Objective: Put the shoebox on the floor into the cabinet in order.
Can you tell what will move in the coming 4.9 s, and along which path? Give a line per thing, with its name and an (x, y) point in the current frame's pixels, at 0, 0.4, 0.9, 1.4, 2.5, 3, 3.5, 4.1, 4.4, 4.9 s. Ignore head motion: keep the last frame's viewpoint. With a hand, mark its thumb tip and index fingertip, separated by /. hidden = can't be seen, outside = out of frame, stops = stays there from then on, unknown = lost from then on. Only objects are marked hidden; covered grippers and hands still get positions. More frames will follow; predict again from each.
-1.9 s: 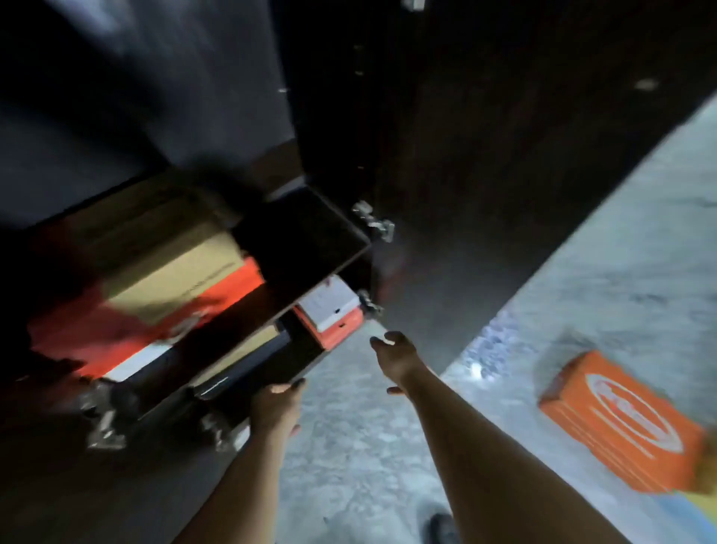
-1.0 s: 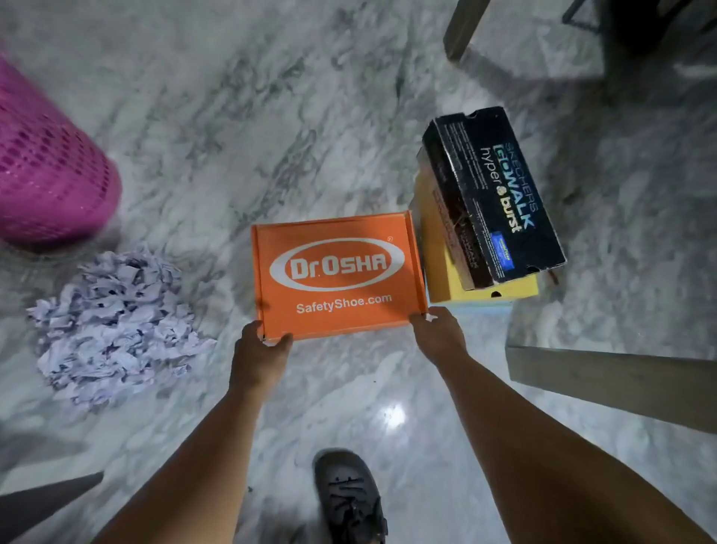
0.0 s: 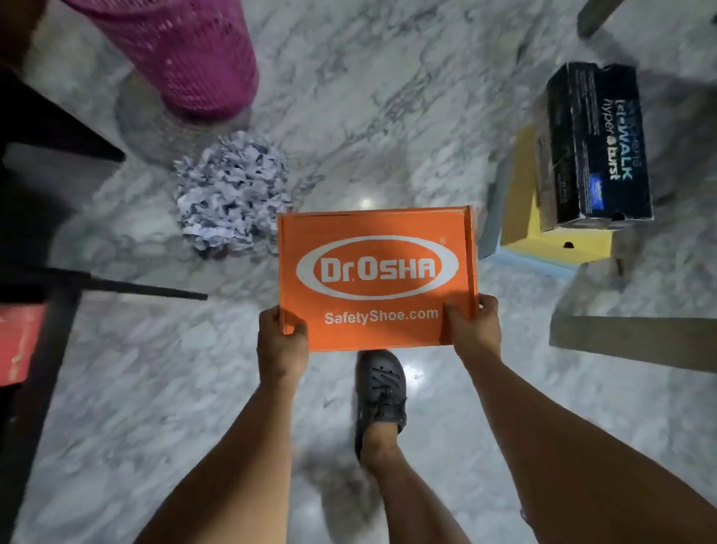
orange Dr. Osha shoebox: (378, 278) (183, 452) outside hidden hidden hidden hidden hidden hidden hidden
black Skechers shoebox: (597, 146) (597, 146) (597, 146) (597, 146) (597, 146) (597, 146) (622, 127) (573, 174) (493, 236) outside
left hand: (301, 318)/(290, 312) outside unknown
right hand: (451, 298)/(474, 296) outside/(239, 521) unknown

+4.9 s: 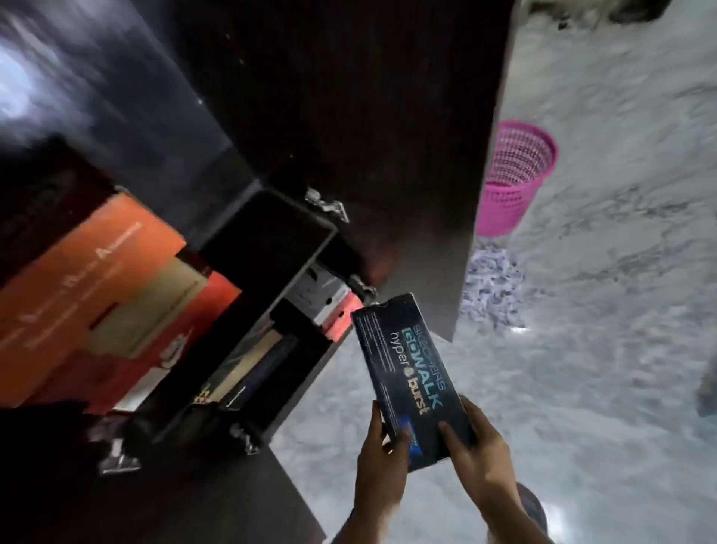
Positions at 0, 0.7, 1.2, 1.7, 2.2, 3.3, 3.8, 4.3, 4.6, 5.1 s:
black Skechers shoebox: (411, 379) (241, 237) (231, 213) (266, 236) stops
yellow Lace Lynelle shoebox: outside outside outside outside outside outside (484, 403) (331, 268) (276, 216) (244, 215)
left hand: (411, 426)/(385, 395) (266, 272)/(247, 271) (250, 244)/(239, 250) (333, 324)/(332, 346) (692, 394)/(665, 391) outside (467, 469)/(456, 453) (292, 360)/(281, 352) (249, 274)/(244, 274) (216, 238)/(213, 232)
right hand: (440, 432)/(449, 398) (299, 257)/(302, 242) (277, 225)/(289, 209) (412, 309)/(406, 329) outside outside (531, 479)/(555, 467) (357, 320)/(374, 299) (300, 220)/(305, 198) (263, 200)/(270, 178)

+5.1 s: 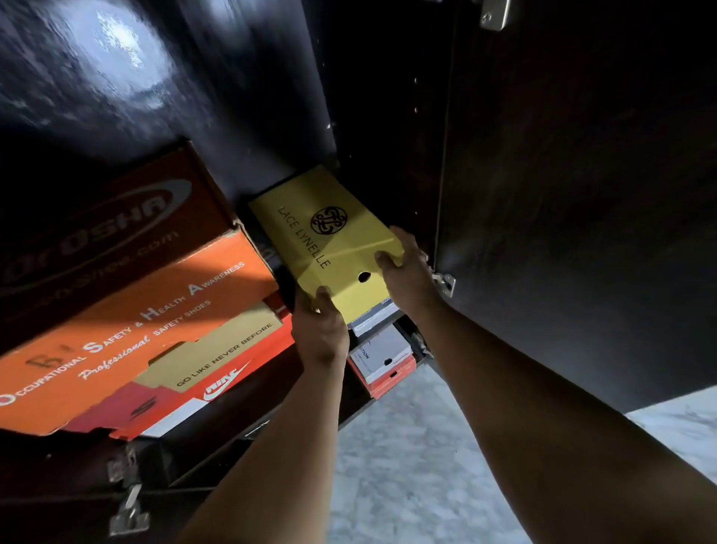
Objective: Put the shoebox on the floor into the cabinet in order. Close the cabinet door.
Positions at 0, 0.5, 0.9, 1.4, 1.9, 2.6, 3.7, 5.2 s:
yellow Lace Lynelle shoebox: (327, 241) (294, 320) stops
light blue Veranevada shoebox: outside outside outside outside outside outside (443, 453) (205, 191)
left hand: (319, 290)/(314, 279) (354, 358)/(353, 373) outside outside outside outside outside unknown
right hand: (379, 258)/(391, 232) (417, 303)/(432, 296) outside outside outside outside outside (278, 449)/(332, 374)

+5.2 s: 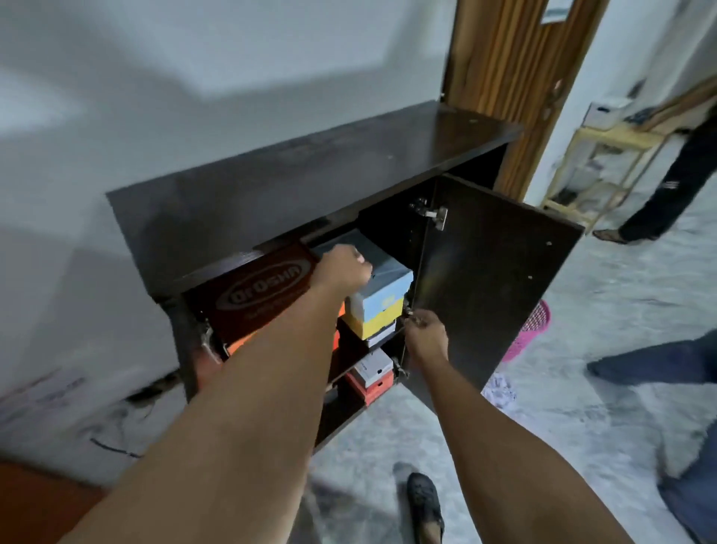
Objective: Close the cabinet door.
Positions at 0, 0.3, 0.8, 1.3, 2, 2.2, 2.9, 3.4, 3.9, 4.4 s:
dark wooden cabinet door: (190, 359) (190, 359) (254, 493) (292, 418) (283, 364) (294, 354) stops
dark wooden cabinet door: (493, 286) (493, 286) (493, 286) (493, 286) (493, 286) (493, 286) (463, 308) (408, 296) (384, 299) (396, 264)
left hand: (360, 267)/(359, 275) (246, 237)/(245, 233) (224, 266)/(220, 240) (232, 271)/(222, 240) (271, 249)/(248, 217) (308, 232)/(294, 199) (350, 223)/(347, 176) (344, 221)/(349, 179) (352, 203)/(354, 183) (352, 199)/(353, 183)
right hand: (406, 325)/(410, 316) (307, 345)/(310, 334) (225, 496)/(227, 466) (359, 332)/(387, 338) (318, 272)/(315, 259) (374, 246)/(374, 228) (522, 216)/(522, 242) (410, 257)/(411, 249) (370, 236)/(381, 231) (359, 231)/(374, 225)

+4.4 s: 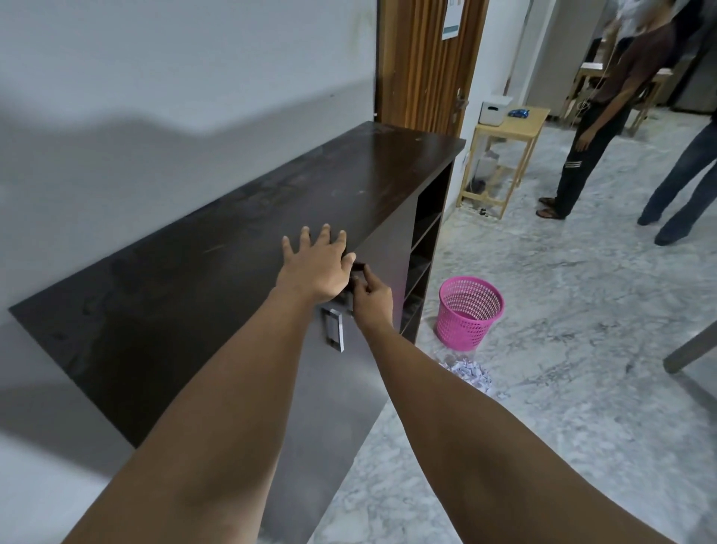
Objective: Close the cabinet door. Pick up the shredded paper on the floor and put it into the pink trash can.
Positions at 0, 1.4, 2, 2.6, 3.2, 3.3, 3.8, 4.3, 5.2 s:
dark wooden cabinet door: (383, 297) (417, 354) hidden hidden hidden hidden hidden hidden hidden
pile of shredded paper: (468, 375) (468, 375) (469, 385) (474, 392) (480, 380) (480, 380) (480, 380) (480, 380) (469, 387)
handful of shredded paper: hidden hidden hidden (471, 384) (484, 359) (487, 345) (468, 302) hidden hidden
handful of shredded paper: hidden hidden hidden (489, 391) (506, 361) (509, 349) (483, 298) hidden hidden
left hand: (350, 252)/(341, 231) (487, 389)/(481, 382) (463, 389)/(467, 373) (466, 385)/(470, 384) (481, 361)/(484, 359) (486, 347)/(489, 344) (471, 305)/(470, 299) (488, 346)/(488, 346) (471, 369)/(477, 359)
right hand: (356, 280)/(366, 269) (524, 386)/(528, 392) (472, 394)/(478, 379) (485, 395)/(491, 391) (506, 360)/(508, 361) (508, 347)/(512, 348) (482, 304)/(488, 290) (517, 344)/(516, 339) (469, 376)/(481, 360)

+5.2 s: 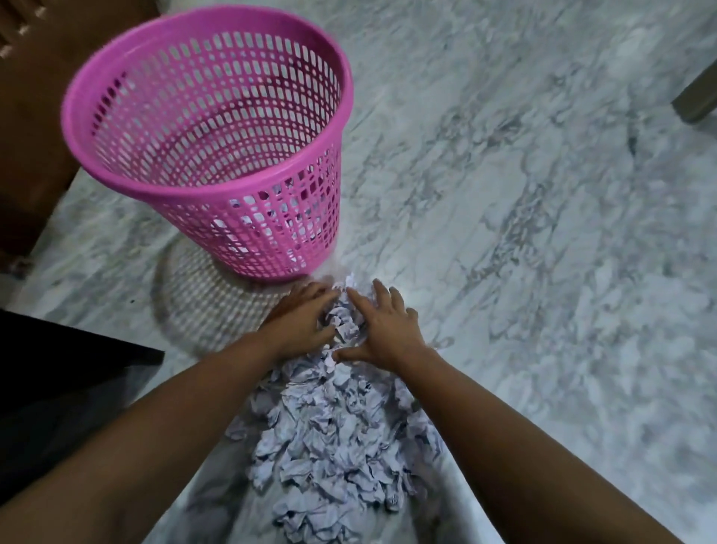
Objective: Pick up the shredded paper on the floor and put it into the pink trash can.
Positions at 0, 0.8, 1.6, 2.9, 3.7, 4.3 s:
pile of shredded paper: (339, 421) (335, 466) (348, 506) (348, 506) (352, 496) outside
handful of shredded paper: hidden hidden hidden hidden (328, 406) (316, 361)
handful of shredded paper: hidden hidden hidden hidden (355, 404) (375, 356)
left hand: (335, 329)/(341, 287) (322, 413)/(318, 340) (319, 376)/(321, 353) (304, 357)/(303, 311) (315, 420)/(329, 380) (310, 376)/(308, 374)
right hand: (335, 356)/(353, 286) (352, 388)/(351, 357) (371, 350)/(389, 333) (394, 258)/(380, 251) (359, 425)/(356, 383) (379, 354)/(387, 360)

